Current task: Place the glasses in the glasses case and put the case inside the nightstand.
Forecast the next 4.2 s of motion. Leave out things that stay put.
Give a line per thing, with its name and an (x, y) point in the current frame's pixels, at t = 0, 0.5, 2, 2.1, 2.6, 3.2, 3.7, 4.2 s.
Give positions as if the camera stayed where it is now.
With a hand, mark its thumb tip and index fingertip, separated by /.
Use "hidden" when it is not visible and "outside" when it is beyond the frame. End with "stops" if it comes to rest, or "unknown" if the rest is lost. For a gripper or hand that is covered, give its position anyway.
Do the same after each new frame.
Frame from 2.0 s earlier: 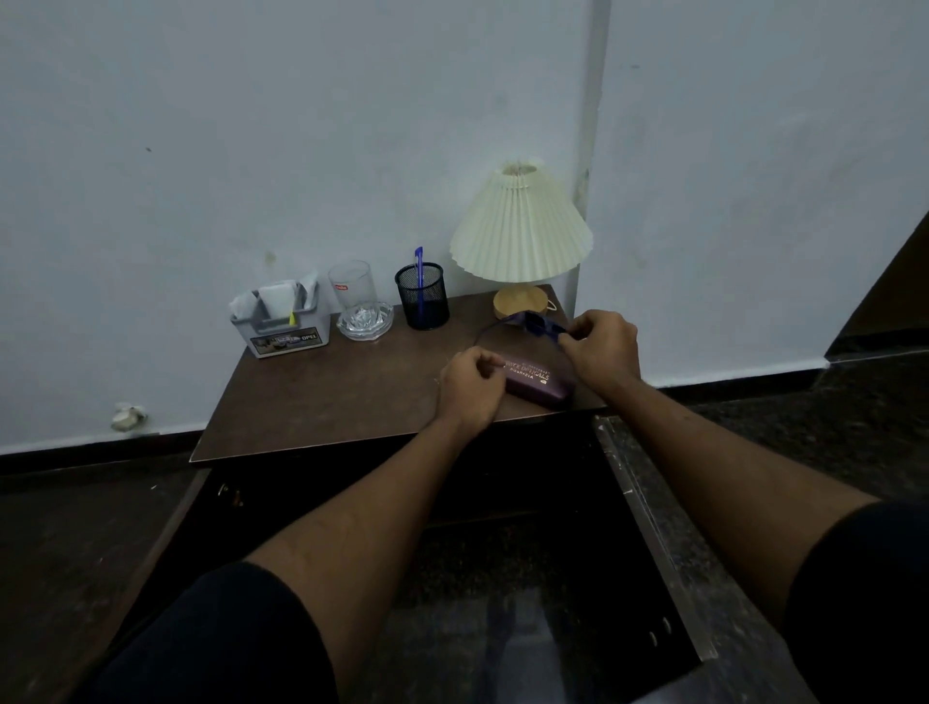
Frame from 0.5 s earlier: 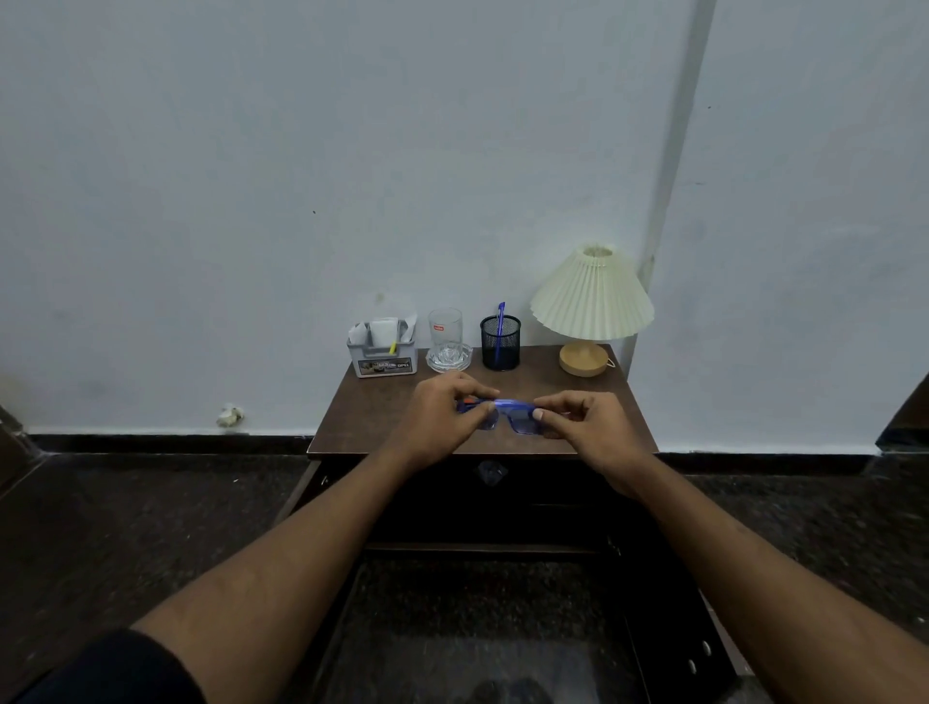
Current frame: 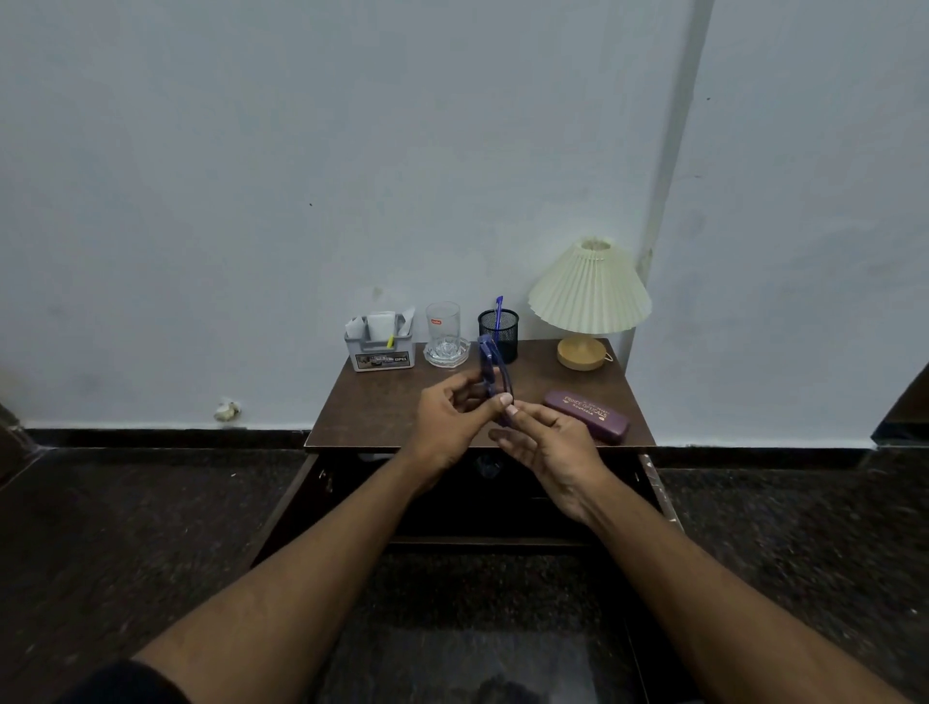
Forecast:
blue-framed sunglasses: (495, 375) (490, 417) (471, 423) stops
maroon glasses case: (586, 415) (586, 415) (568, 405) (572, 406) (572, 406) (519, 423) (461, 437) (464, 484)
left hand: (505, 403)/(500, 376) (481, 443)/(477, 409) (535, 416)/(528, 390) (553, 423)/(541, 395) (570, 420)/(547, 394) (519, 445)/(509, 413) (453, 472)/(437, 410) (454, 518)/(429, 441)
right hand: (509, 410)/(501, 405) (518, 399)/(515, 400) (557, 409)/(561, 399) (568, 418)/(576, 400) (574, 424)/(583, 405) (530, 442)/(528, 415) (467, 421)/(464, 411) (468, 447)/(468, 450)

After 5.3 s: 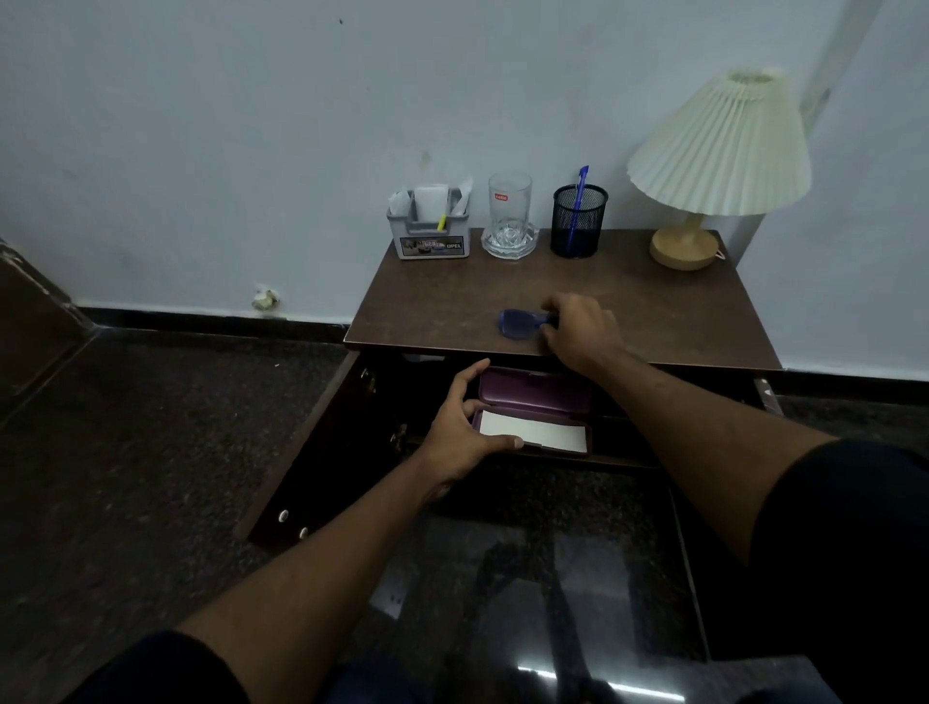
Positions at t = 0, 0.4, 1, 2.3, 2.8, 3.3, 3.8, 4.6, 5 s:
blue-framed sunglasses: (537, 322) (536, 325) (547, 332) (583, 384) hidden hidden hidden hidden hidden
maroon glasses case: (533, 412) (543, 405) (560, 379) (587, 362) (598, 368) (603, 361) (605, 368) (626, 435) (624, 408)
left hand: (522, 450)/(490, 366) (531, 444)/(498, 360) (558, 415)/(507, 327) (586, 412)/(534, 322) (585, 368)/(572, 347) (572, 353)/(569, 334) (562, 337)/(566, 356) (589, 438)/(570, 433) (599, 407)/(585, 400)
right hand: (550, 324)/(544, 317) (545, 321)/(545, 318) (560, 332)/(556, 319) (663, 330)/(655, 338) (654, 332)/(640, 351) (638, 350)/(643, 339) (654, 339)/(645, 357) (653, 434)/(670, 426) (644, 402)/(660, 406)

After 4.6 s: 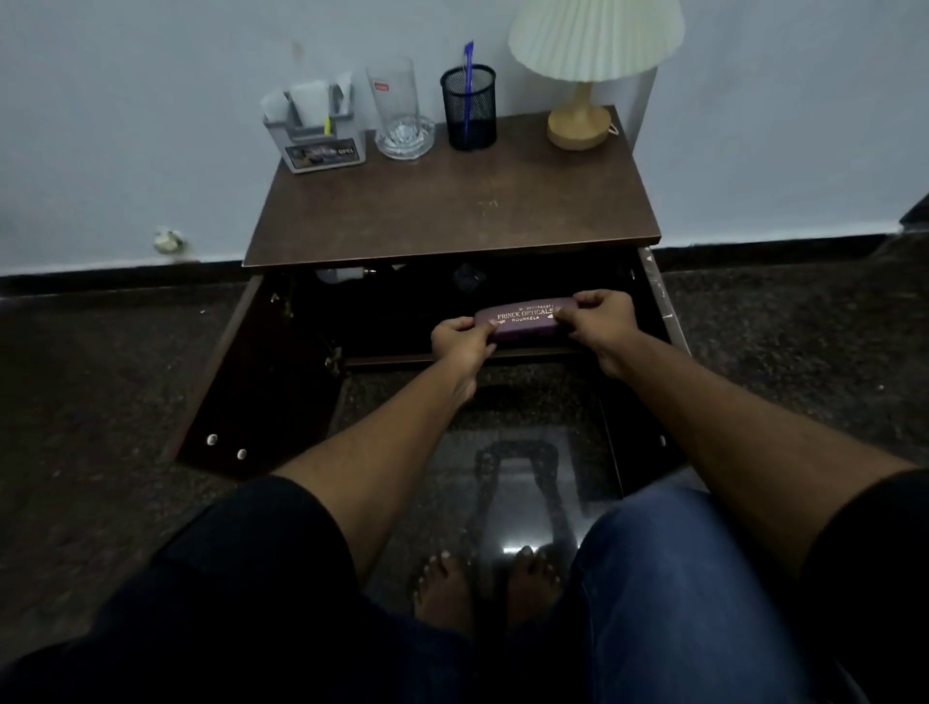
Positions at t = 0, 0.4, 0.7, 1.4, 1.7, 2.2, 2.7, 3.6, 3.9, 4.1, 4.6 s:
maroon glasses case: (527, 318) (531, 295) hidden hidden hidden (538, 262) (538, 262) (538, 262) (538, 262) hidden hidden
brown wooden nightstand door: (261, 377) (261, 377) (261, 377) (261, 377) (261, 377) (267, 386) (286, 389) (341, 356) (354, 338) (356, 335) (369, 324)
brown wooden nightstand door with scuffed edge: (649, 392) (649, 392) (649, 392) (649, 392) (649, 392) (652, 367) (640, 370) (578, 347) (562, 326) (556, 320) (553, 303)
left hand: (494, 325)/(479, 324) (507, 298)/(497, 294) (516, 285)/(513, 290) (477, 305)/(478, 299) (375, 336)/(372, 319) (162, 407)/(160, 439) (225, 456)/(245, 457) (374, 374)/(365, 390) (397, 349)/(389, 367) (406, 336)/(405, 346) (423, 296)/(423, 306)
right hand: (549, 312)/(566, 303) (548, 287)/(565, 289) (553, 268)/(560, 275) (554, 279)/(561, 290) (557, 285)/(558, 284) (673, 328)/(702, 346) (683, 424)/(665, 430) (526, 379)/(531, 397) (498, 351)/(508, 378) (485, 336)/(496, 363) (471, 290)/(475, 315)

